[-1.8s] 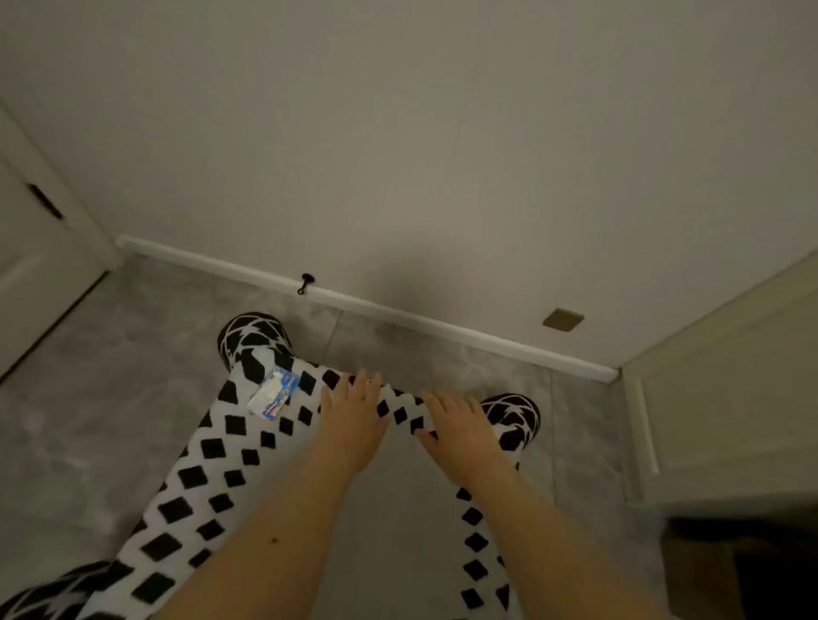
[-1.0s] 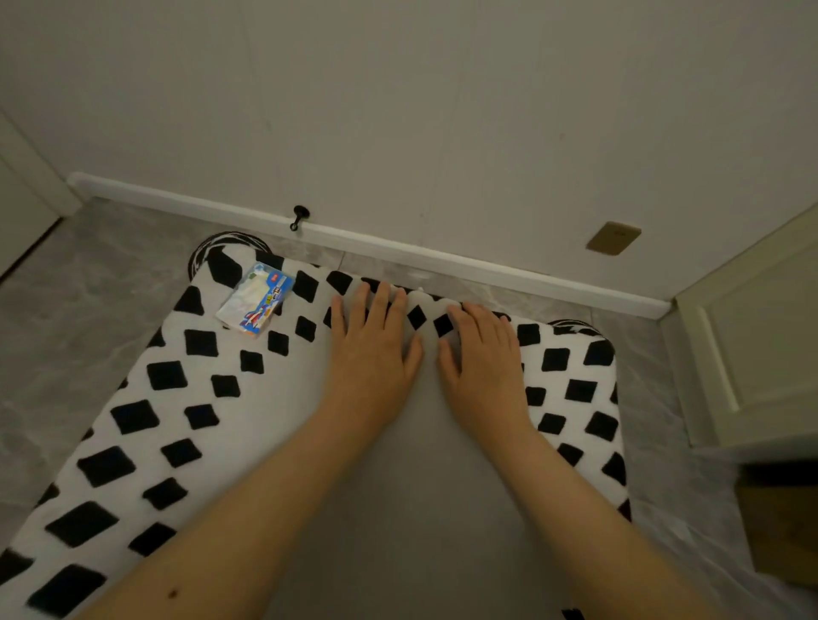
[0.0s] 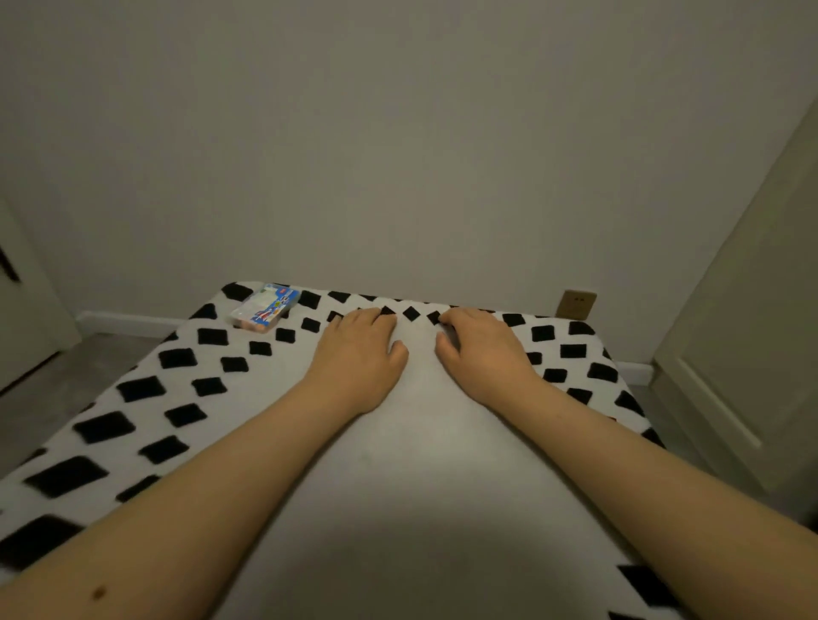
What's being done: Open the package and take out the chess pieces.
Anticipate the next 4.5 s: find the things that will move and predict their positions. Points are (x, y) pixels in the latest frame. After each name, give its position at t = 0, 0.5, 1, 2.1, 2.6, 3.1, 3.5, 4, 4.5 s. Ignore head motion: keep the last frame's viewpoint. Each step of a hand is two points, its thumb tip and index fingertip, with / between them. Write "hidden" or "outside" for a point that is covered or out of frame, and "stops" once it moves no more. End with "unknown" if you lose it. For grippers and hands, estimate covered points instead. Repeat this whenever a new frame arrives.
clear plastic game case: (263, 308) (263, 308) (292, 300) (434, 385) (428, 388) (433, 396) (448, 408) (430, 407) (422, 425)
bunch of colorful Ludo pieces: hidden hidden hidden hidden hidden hidden hidden (457, 507) (430, 548)
left hand: (405, 338)/(391, 323) (335, 333)/(328, 299) (314, 328)/(284, 301) (393, 406)/(388, 394) (412, 394)/(393, 382) (418, 404)/(394, 395) (438, 422)/(423, 396) (410, 382)/(407, 363) (409, 376)/(400, 353)
right hand: (440, 331)/(444, 326) (448, 345)/(450, 347) (445, 346)/(447, 342) (451, 389)/(449, 371) (454, 387)/(455, 381) (462, 379)/(455, 380) (473, 395)/(477, 376) (460, 389)/(474, 367) (451, 388)/(451, 390)

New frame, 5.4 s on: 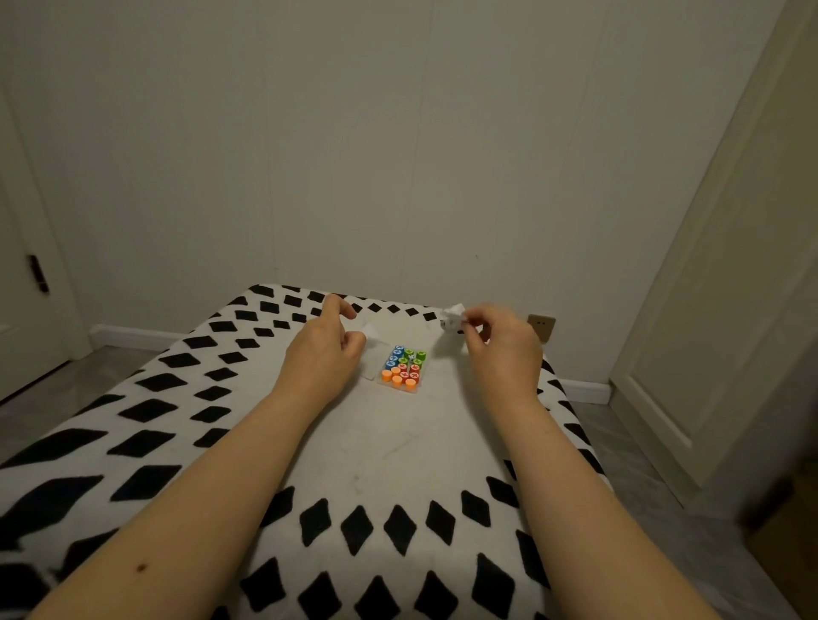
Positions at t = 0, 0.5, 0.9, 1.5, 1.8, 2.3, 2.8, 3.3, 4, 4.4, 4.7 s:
clear plastic game case: (386, 363) (385, 363) (382, 363) (366, 377) (366, 381) (366, 381) (366, 381) (376, 390) stops
foldable Ludo board sheet: (455, 317) (457, 334) (472, 326) (475, 338) stops
bunch of colorful Ludo pieces: (404, 368) (404, 368) (404, 368) (404, 368) (404, 368) (404, 368) (404, 368) (396, 410) stops
green Ludo piece: hidden hidden hidden hidden (398, 368) (398, 369) (433, 378) (446, 424) stops
green Ludo piece: hidden hidden hidden hidden hidden hidden hidden (414, 392) (413, 389) (463, 406) (457, 420)
left hand: (350, 327)/(351, 312) (359, 335)/(354, 318) (365, 342)/(360, 317) (352, 363)/(354, 334) (341, 354)/(344, 330) (337, 351)/(343, 330) (334, 348)/(344, 322) (348, 352)/(362, 332) (346, 352)/(360, 333) (347, 352)/(361, 332) (354, 354)/(364, 328)
right hand: (470, 316)/(464, 314) (452, 334)/(448, 319) (445, 347)/(440, 339) (396, 372)/(399, 365) (419, 357)/(408, 349) (406, 364)/(397, 361) (435, 373)/(429, 365) (443, 401)/(437, 383) (417, 380)/(412, 376) (460, 404)/(459, 397) (455, 418)/(451, 408)

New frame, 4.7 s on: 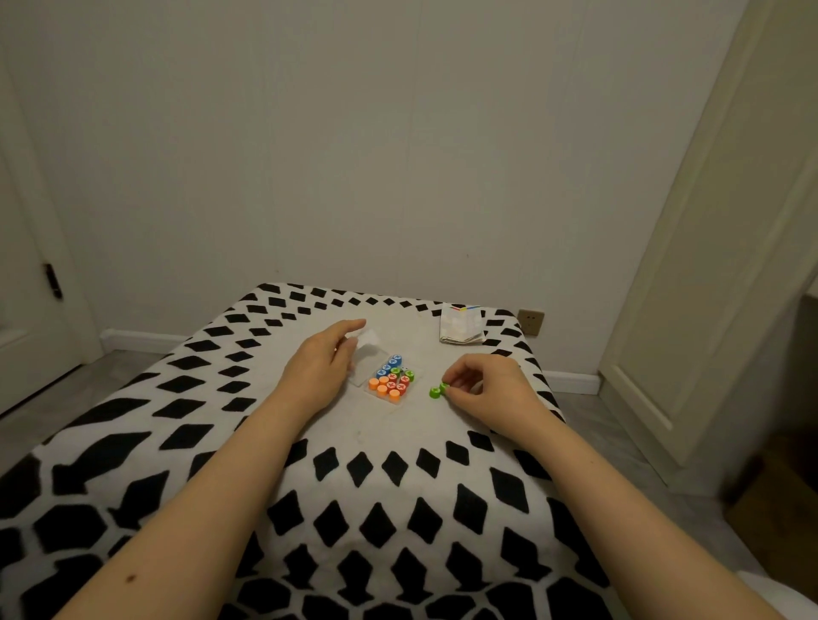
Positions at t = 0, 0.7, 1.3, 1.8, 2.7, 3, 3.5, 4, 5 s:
clear plastic game case: (374, 369) (403, 356) (427, 355) (412, 348) (365, 366) (332, 354) (296, 311) (292, 305) (292, 305)
bunch of colorful Ludo pieces: (391, 380) (419, 385) (447, 395) (444, 397) (442, 405) stops
left hand: (354, 335)/(362, 314) (388, 332)/(391, 307) (416, 350)/(411, 326) (398, 325)/(396, 304) (354, 341)/(322, 311) (385, 364)/(377, 362) (342, 329)/(316, 331) (340, 322)/(321, 302) (361, 359)/(358, 360)
right hand: (442, 387)/(439, 379) (440, 343)/(425, 338) (469, 353)/(454, 343) (471, 355)/(455, 345) (473, 347)/(454, 341) (469, 341)/(447, 343) (423, 366)/(411, 359) (420, 367)/(408, 362) (413, 394)/(406, 373)

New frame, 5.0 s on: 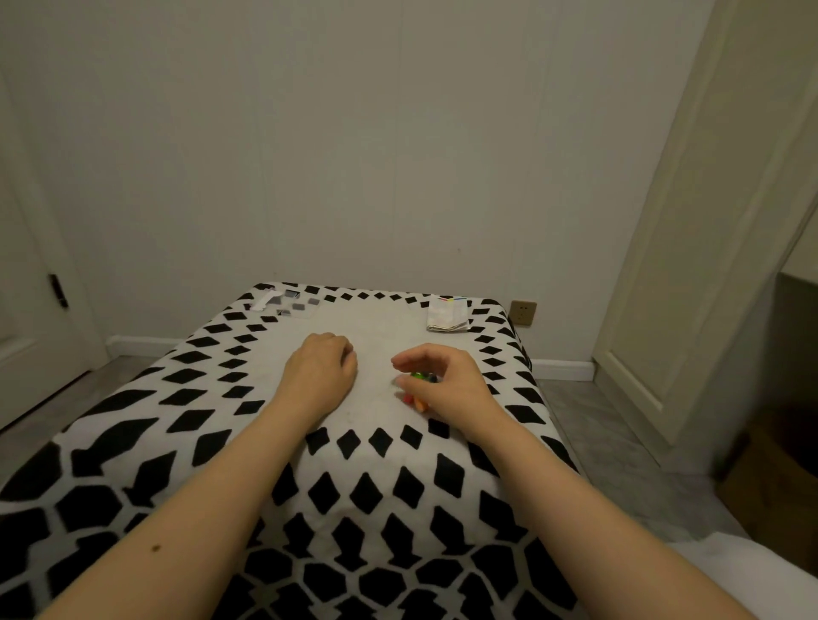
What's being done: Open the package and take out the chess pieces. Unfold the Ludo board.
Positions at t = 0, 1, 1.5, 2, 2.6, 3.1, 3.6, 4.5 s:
foldable Ludo board sheet: (449, 313) (446, 307) (430, 295) (424, 289) (452, 293) (422, 295) (407, 298) (403, 295)
left hand: (351, 348)/(348, 350) (436, 319)/(433, 314) (410, 304)/(409, 305) (390, 297)/(385, 289) (458, 295)/(445, 262) (381, 315)/(387, 287) (385, 282)/(389, 287) (336, 303)/(334, 301)
right hand: (397, 376)/(390, 357) (466, 320)/(460, 306) (439, 319)/(448, 308) (451, 311)/(459, 303) (469, 294)/(477, 297) (467, 293)/(476, 297) (435, 301)/(444, 299) (478, 314)/(486, 320)

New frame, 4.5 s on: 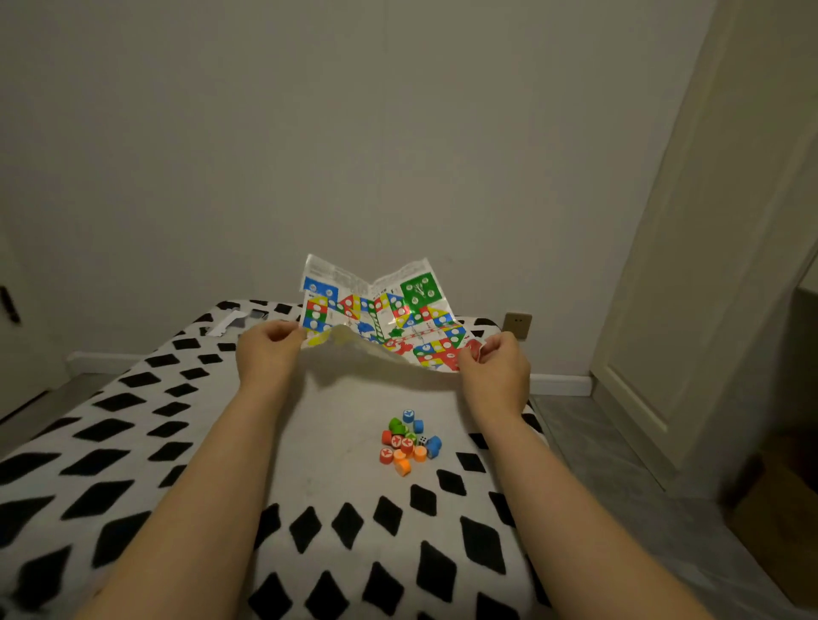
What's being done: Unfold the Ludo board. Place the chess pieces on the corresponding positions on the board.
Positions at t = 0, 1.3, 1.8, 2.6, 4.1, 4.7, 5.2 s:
foldable Ludo board sheet: (383, 320) (366, 338) (365, 342) (362, 355) stops
blue Ludo piece: (408, 417) (408, 417) (408, 417) (408, 417) (320, 382) (285, 390) (286, 391)
blue Ludo piece: (418, 426) (418, 426) (418, 426) (418, 426) (404, 388) (311, 390) (303, 389)
left hand: (304, 330)/(302, 326) (354, 332)/(348, 346) (328, 363)/(327, 358) (333, 389)/(337, 370) (312, 381)/(324, 367) (278, 385)/(282, 384) (277, 385)/(284, 382)
right hand: (472, 343)/(481, 350) (434, 365)/(422, 367) (451, 385)/(427, 375) (446, 408)/(430, 399) (401, 390)/(399, 378) (314, 391)/(309, 385) (304, 392)/(298, 381)

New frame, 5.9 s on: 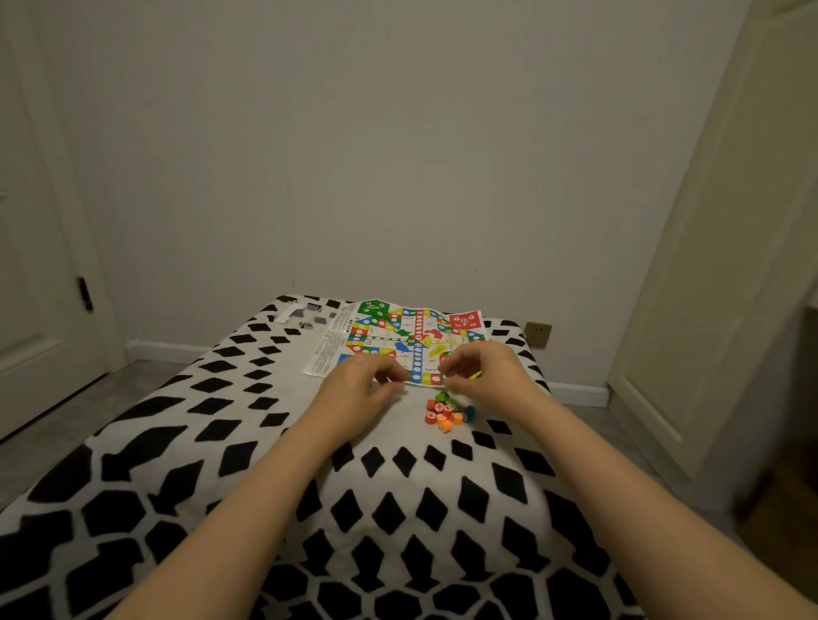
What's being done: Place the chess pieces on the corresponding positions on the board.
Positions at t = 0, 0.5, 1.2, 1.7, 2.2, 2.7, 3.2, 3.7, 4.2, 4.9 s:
blue Ludo piece: (468, 417) (468, 417) (467, 411) (397, 348) (347, 350) (351, 357) (350, 359) hidden hidden hidden
blue Ludo piece: (470, 410) (470, 409) (491, 401) (434, 358) (376, 352) (370, 358) (366, 359) hidden hidden hidden
left hand: (405, 383)/(410, 377) (470, 404)/(462, 393) (480, 408)/(475, 398) (398, 347)/(400, 341) (347, 346)/(345, 347) (352, 353)/(349, 353) (350, 355)/(351, 354) (366, 341)/(370, 340) (443, 385)/(444, 382) (428, 379)/(425, 379)
right hand: (442, 379)/(435, 368) (473, 413)/(463, 403) (487, 405)/(492, 396) (437, 363)/(437, 354) (375, 348)/(370, 345) (371, 354)/(367, 352) (367, 357)/(362, 355) (400, 349)/(391, 348) (450, 390)/(439, 380) (443, 390)/(443, 385)

